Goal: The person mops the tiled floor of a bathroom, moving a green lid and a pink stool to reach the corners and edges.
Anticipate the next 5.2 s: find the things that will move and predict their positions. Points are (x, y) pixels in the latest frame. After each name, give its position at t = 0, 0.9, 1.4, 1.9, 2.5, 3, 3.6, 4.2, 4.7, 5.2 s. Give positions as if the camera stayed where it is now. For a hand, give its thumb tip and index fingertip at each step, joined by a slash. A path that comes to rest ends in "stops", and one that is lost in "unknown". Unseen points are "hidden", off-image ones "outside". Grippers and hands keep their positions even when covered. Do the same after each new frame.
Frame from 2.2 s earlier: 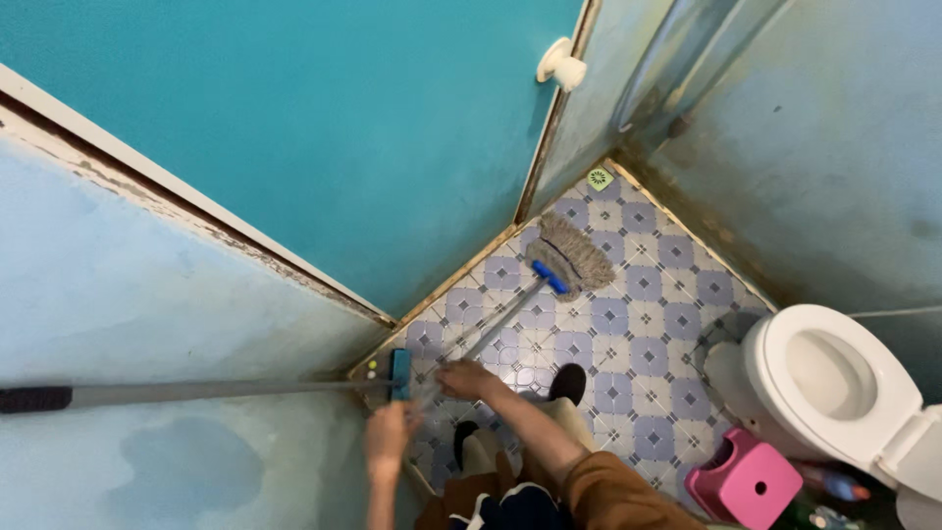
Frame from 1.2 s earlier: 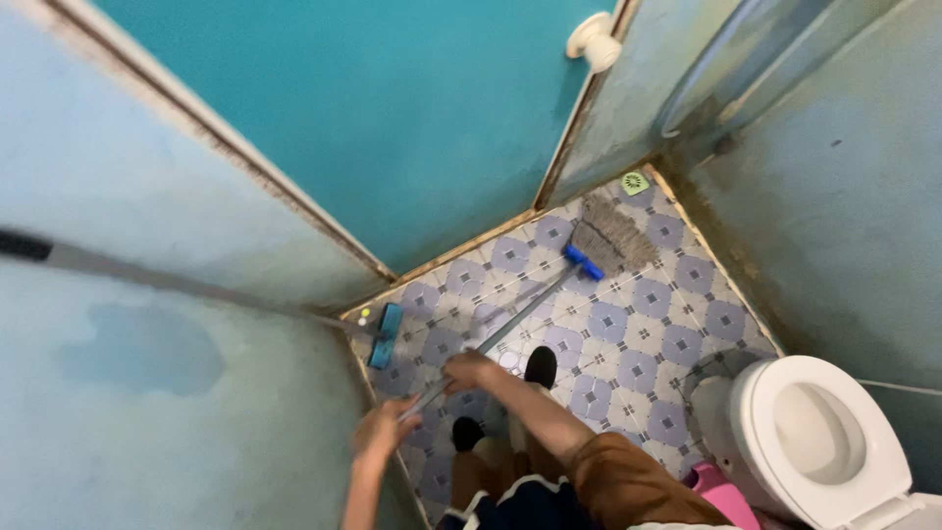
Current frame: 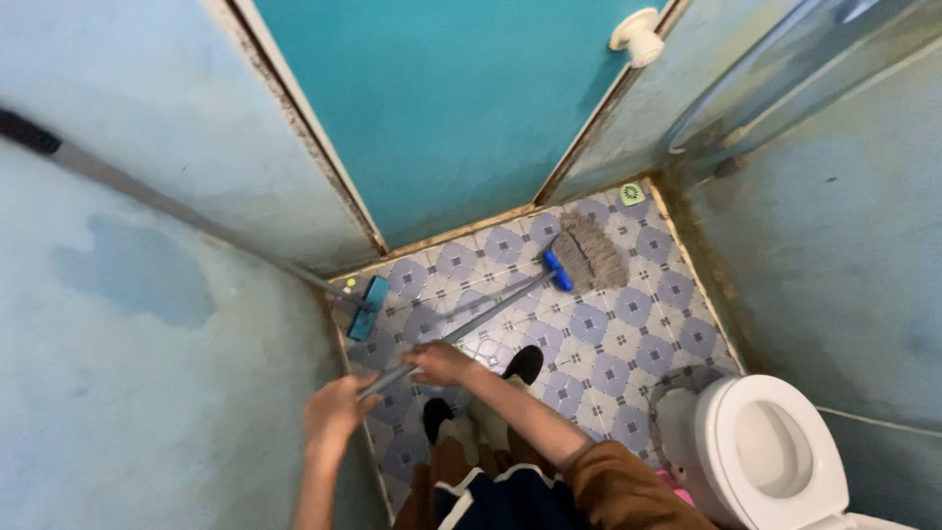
string mop with grey handle and blue clamp: (523, 291) (590, 264) (480, 325) (597, 272) (512, 311) (631, 284) (580, 276) (628, 302) (595, 280) (587, 288)
left hand: (378, 399)/(367, 382) (490, 323)/(483, 320) (332, 448)/(329, 426) (501, 321)/(495, 323) (342, 379)/(350, 357) (516, 314)/(512, 317) (397, 286)/(420, 270) (503, 322)/(515, 322) (429, 255)/(455, 250) (436, 298)/(457, 287)
right hand: (411, 381)/(401, 363) (502, 320)/(502, 300) (360, 426)/(361, 409) (510, 315)/(510, 306) (391, 363)/(396, 346) (540, 304)/(545, 300) (449, 287)/(447, 278) (534, 328)/(535, 310) (468, 268)/(471, 249) (466, 294)/(468, 285)

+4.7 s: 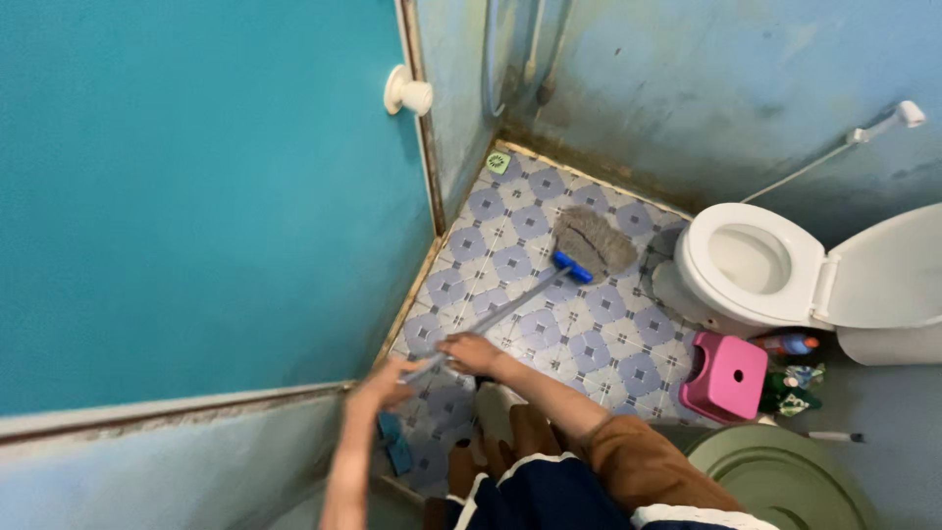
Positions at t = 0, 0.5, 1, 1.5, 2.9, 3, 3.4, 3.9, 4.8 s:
string mop with grey handle and blue clamp: (543, 286) (543, 295) (564, 286) (519, 330) (608, 319) (632, 316) (598, 273) (619, 258) (666, 256)
left hand: (409, 392)/(424, 366) (445, 414)/(452, 389) (466, 358)/(492, 343) (377, 408)/(382, 387) (482, 354)/(486, 341) (508, 344)/(517, 332) (461, 240)/(469, 229) (514, 201)/(523, 188) (606, 148)/(619, 149)
right hand: (445, 365)/(433, 348) (463, 383)/(457, 374) (494, 345)/(485, 328) (423, 382)/(423, 371) (512, 339)/(521, 335) (539, 328)/(545, 321) (505, 265)/(515, 267) (540, 237)/(547, 234) (615, 200)/(625, 204)

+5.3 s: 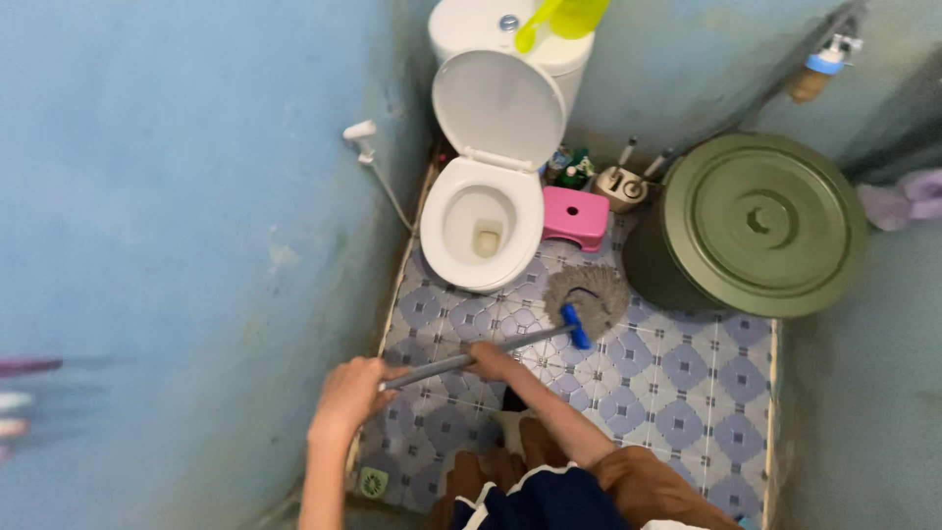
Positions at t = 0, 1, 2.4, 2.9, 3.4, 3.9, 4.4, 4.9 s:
string mop with grey handle and blue clamp: (546, 333) (500, 333) (589, 365) (551, 358) (560, 353) (621, 345) (661, 333) (653, 347)
left hand: (392, 398)/(401, 372) (344, 333)/(361, 318) (450, 361)/(463, 345) (389, 309)/(417, 296) (426, 322)/(439, 314) (480, 282)/(497, 277) (511, 273)/(515, 266) (505, 294)/(498, 286)
right hand: (461, 368)/(462, 361) (406, 336)/(412, 319) (474, 352)/(476, 344) (435, 315)/(443, 311) (453, 328)/(461, 325) (503, 295)/(512, 292) (530, 287)/(527, 277) (533, 296)/(537, 291)

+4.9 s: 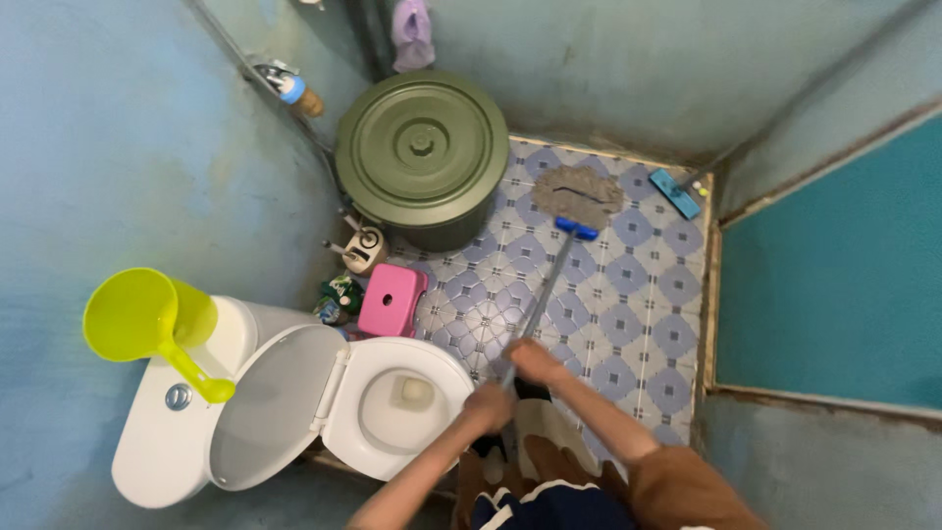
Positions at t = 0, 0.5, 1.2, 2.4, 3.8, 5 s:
string mop with grey handle and blue clamp: (564, 255) (560, 283) (547, 324) (574, 353) (660, 334) (589, 225)
left hand: (511, 395)/(500, 401) (530, 404)/(524, 433) (399, 455)/(384, 462) (419, 499)/(408, 498) (551, 441)/(538, 453) (546, 342)/(539, 366)
right hand: (513, 364)/(507, 359) (516, 386)/(508, 380) (417, 455)/(422, 432) (429, 489)/(434, 461) (550, 423)/(540, 416) (538, 342)/(530, 331)

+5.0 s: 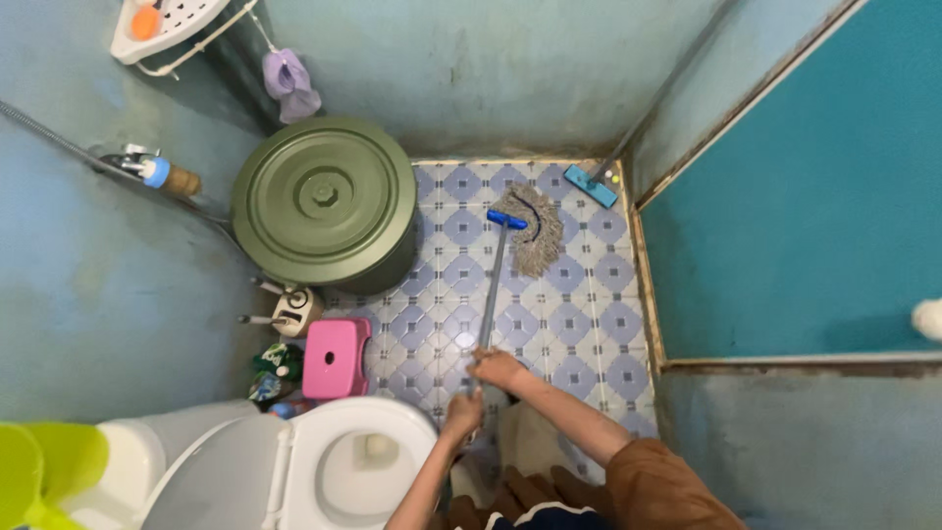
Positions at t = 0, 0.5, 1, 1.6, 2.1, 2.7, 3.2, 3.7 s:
string mop with grey handle and blue clamp: (500, 253) (508, 235) (518, 313) (559, 220) (527, 331) (524, 206) (533, 266) (535, 298)
left hand: (483, 381)/(482, 407) (456, 352)/(451, 350) (470, 477)/(468, 477) (540, 342)/(532, 344) outside/(511, 513) (558, 343)/(545, 336) (575, 468)/(553, 452) (637, 455)/(612, 443)
right hand: (477, 380)/(468, 371) (466, 354)/(450, 339) (480, 469)/(465, 457) (553, 341)/(531, 329) (533, 527)/(521, 518) (553, 336)/(538, 335) (557, 441)/(555, 437) (619, 449)/(613, 455)

